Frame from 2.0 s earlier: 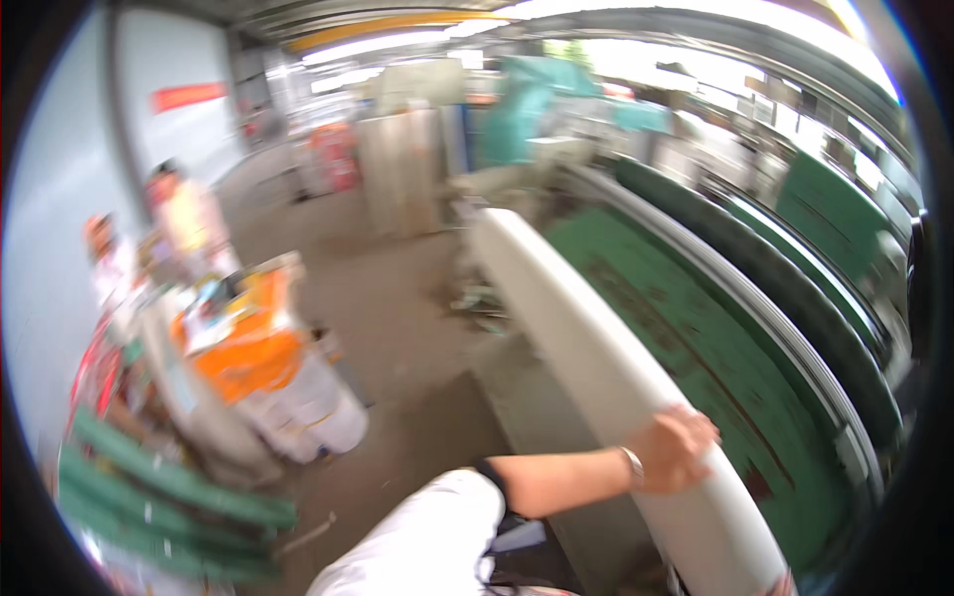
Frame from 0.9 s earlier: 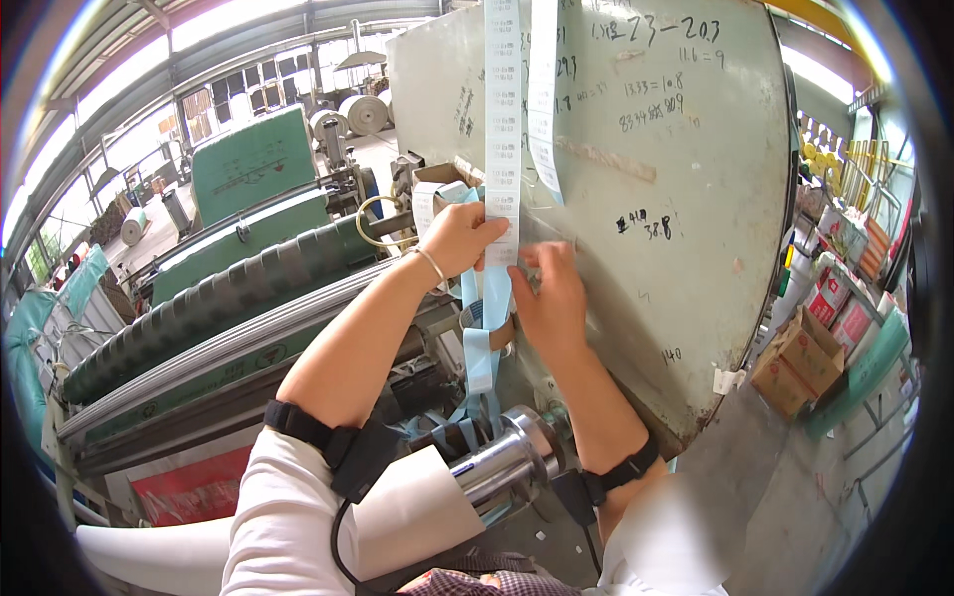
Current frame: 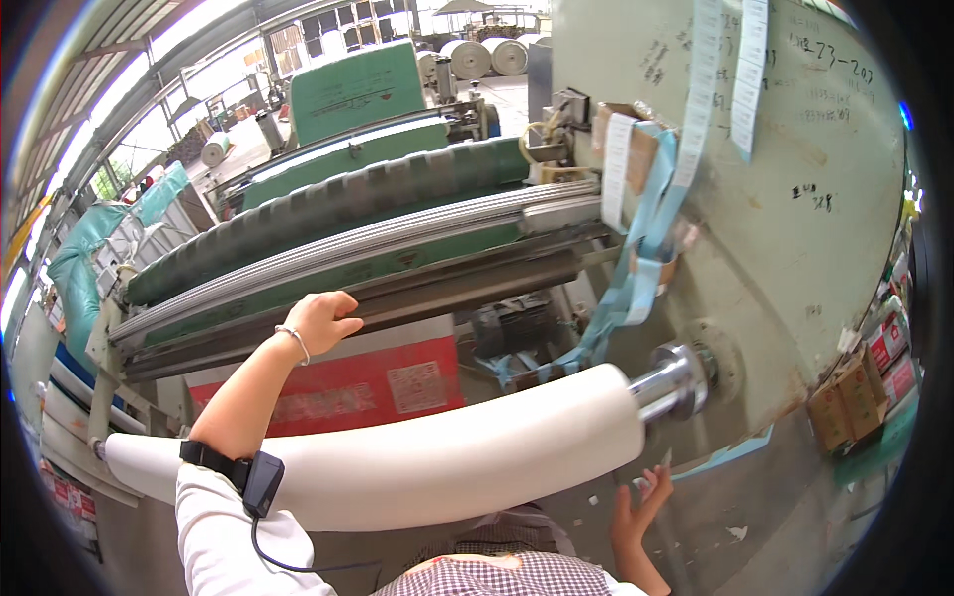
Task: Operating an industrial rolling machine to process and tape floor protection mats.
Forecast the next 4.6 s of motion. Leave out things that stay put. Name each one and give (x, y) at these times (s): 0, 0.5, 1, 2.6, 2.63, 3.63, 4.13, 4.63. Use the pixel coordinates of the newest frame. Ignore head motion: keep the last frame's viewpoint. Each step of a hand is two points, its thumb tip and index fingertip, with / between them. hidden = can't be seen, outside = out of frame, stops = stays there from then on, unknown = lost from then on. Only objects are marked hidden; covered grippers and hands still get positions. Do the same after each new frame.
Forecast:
green and white floor protection mat roll: (391, 471) (391, 471) (391, 471) (330, 448) (330, 452) (347, 433) (375, 419) (397, 439)
left hand: (358, 324)/(351, 307) (314, 351)/(308, 311) (332, 328)/(334, 305) (219, 447)/(206, 415) (208, 450)/(191, 422) (122, 483)/(127, 482) (98, 366)/(108, 376) (193, 388)/(200, 393)
right hand: (623, 488)/(662, 467) (489, 448)/(496, 440) (489, 380)/(477, 372) (643, 438)/(616, 415) (649, 440)/(622, 416) (704, 493)/(697, 495) (565, 259)/(617, 272) (550, 269)/(616, 288)

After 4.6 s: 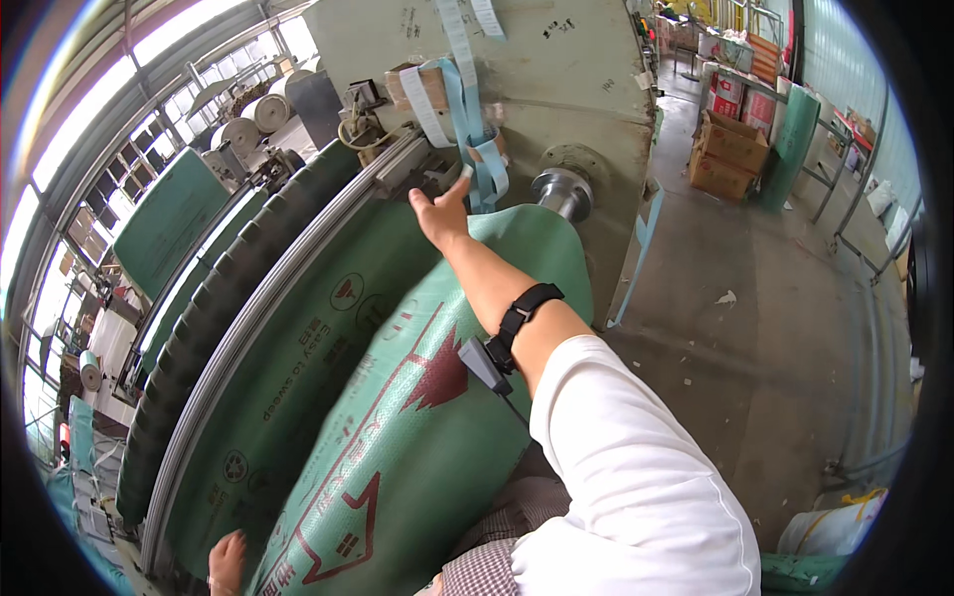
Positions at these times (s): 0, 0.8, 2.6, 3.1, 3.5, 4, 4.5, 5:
green and white floor protection mat roll: (410, 432) (429, 409) (328, 567) (357, 510) hidden outside (563, 577) hidden
small white label sticker: hidden hidden (449, 431) (446, 485) hidden hidden hidden hidden
left hand: (233, 545)/(242, 548) (320, 471)/(347, 479) outside outside unknown
right hand: (408, 197)/(459, 179) (530, 357)/(479, 339) (399, 479)/(375, 438) (557, 234)/(561, 226) outside outside outside unknown

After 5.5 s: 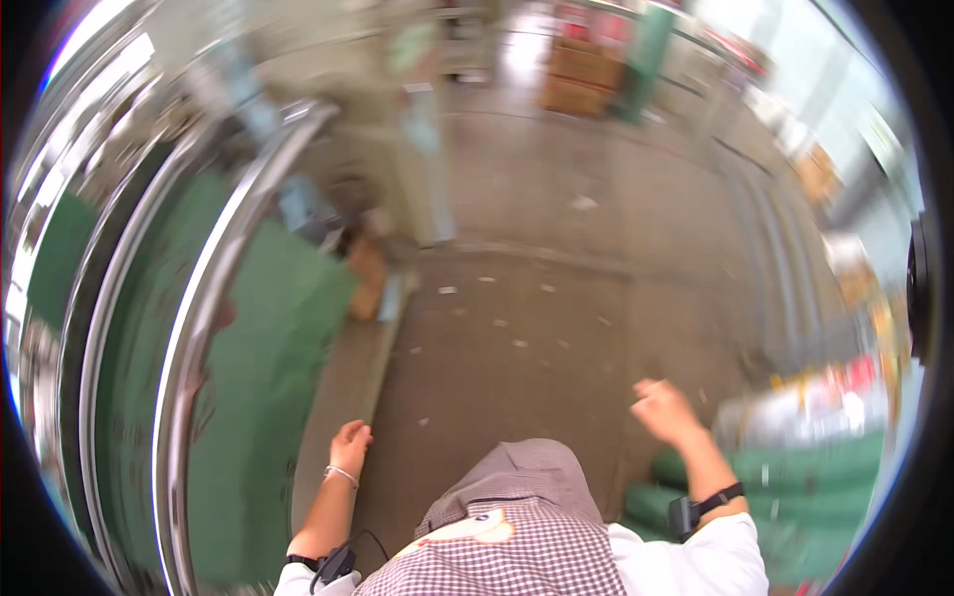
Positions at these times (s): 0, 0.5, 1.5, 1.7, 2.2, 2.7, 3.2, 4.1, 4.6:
green and white floor protection mat roll: (238, 387) (176, 336) (139, 493) (113, 398) (176, 340) (193, 359) (181, 348) (174, 389) (176, 355)
left hand: (366, 431)/(362, 426) (369, 577)/(374, 572) unknown
right hand: (649, 407)/(649, 393) (285, 246)/(288, 234) (280, 96)/(271, 120) (232, 131)/(233, 137) outside outside (219, 328)/(201, 321) (198, 332)/(200, 324) (275, 179)/(239, 161)

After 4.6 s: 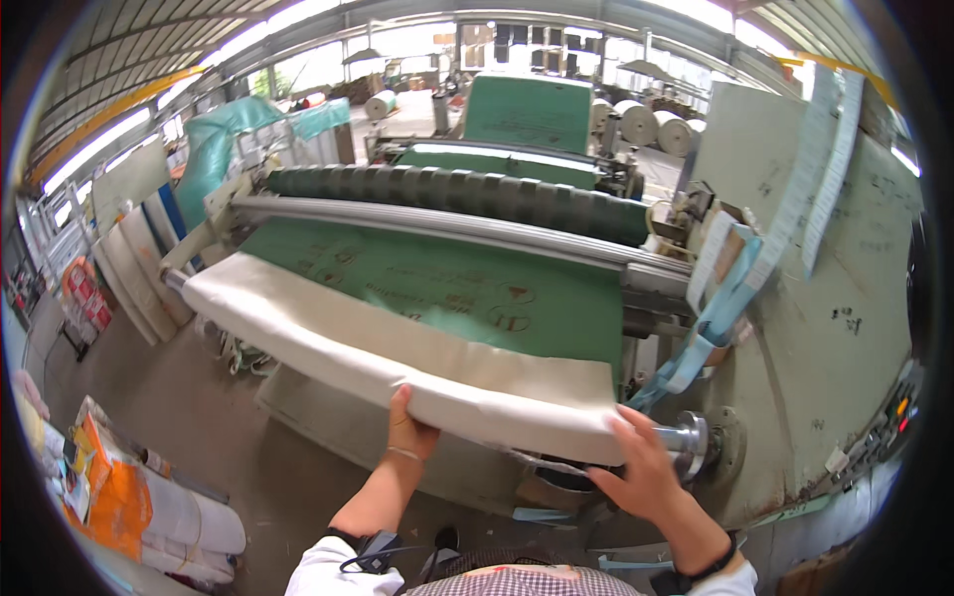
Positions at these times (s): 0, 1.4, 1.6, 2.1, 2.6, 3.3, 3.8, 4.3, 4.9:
green and white floor protection mat roll: (402, 370) (406, 391) stops
left hand: (402, 387)/(419, 378) (456, 384)/(443, 350) (462, 310)/(445, 278) (356, 465)/(350, 457) (404, 513)/(391, 510) (400, 519)/(388, 516) (411, 518)/(399, 510) stops

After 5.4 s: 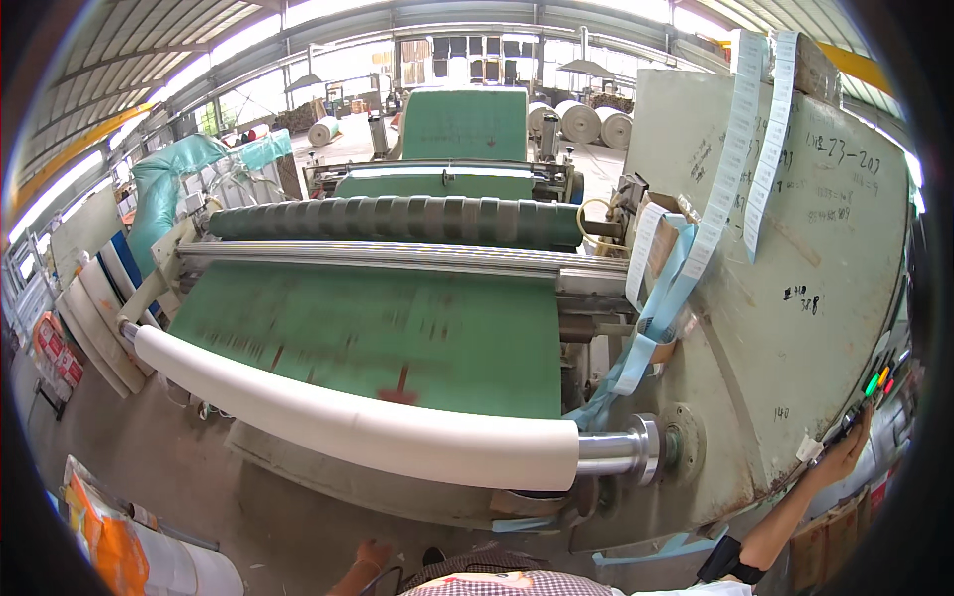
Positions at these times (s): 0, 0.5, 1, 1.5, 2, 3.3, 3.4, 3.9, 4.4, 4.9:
green and white floor protection mat roll: (352, 429) (352, 429) (352, 429) (352, 429) (352, 429) (352, 429) (352, 429) (314, 390) (309, 416) (313, 412)
left hand: (390, 547)/(373, 542) (382, 559)/(365, 555) (385, 551)/(366, 547) (381, 552)/(360, 548) (275, 472)/(250, 464) (342, 451)/(322, 427) (357, 466)/(342, 442) (346, 473)/(320, 440) (273, 437)/(249, 399) (263, 374)/(262, 354)

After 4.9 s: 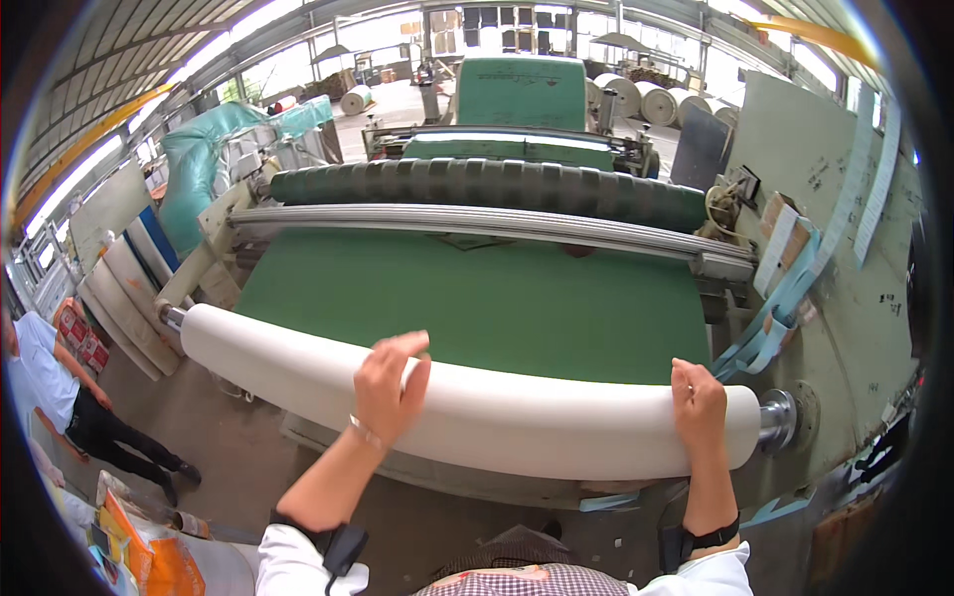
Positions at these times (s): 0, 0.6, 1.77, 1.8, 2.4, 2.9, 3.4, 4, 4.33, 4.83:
green and white floor protection mat roll: (470, 414) (504, 427) (593, 436) (593, 436) (593, 436) (593, 436) (488, 442) (358, 387) (342, 388) (342, 388)
long blue strip of white labels: (847, 179) (847, 179) (847, 179) (847, 179) (860, 229) (866, 205) (866, 205) hidden hidden hidden
small white label sticker: hidden hidden hidden hidden (824, 296) (785, 395) hidden hidden hidden hidden
left hand: (442, 381)/(428, 353) (485, 417)/(472, 381) (700, 325)/(693, 320) (736, 311)/(728, 308) (826, 279)/(813, 281) (797, 279)/(779, 278) (460, 448)/(469, 392) (427, 427)/(444, 367) (426, 336)/(422, 316) (390, 373)/(389, 341)
right hand: (679, 385)/(680, 371) (659, 443)/(674, 413) (744, 386)/(752, 366) (768, 366)/(775, 350) (825, 306)/(835, 297) (783, 405)/(791, 401) (638, 500)/(682, 488) (611, 427)/(584, 434) (584, 416)/(561, 423) (582, 420)/(561, 421)

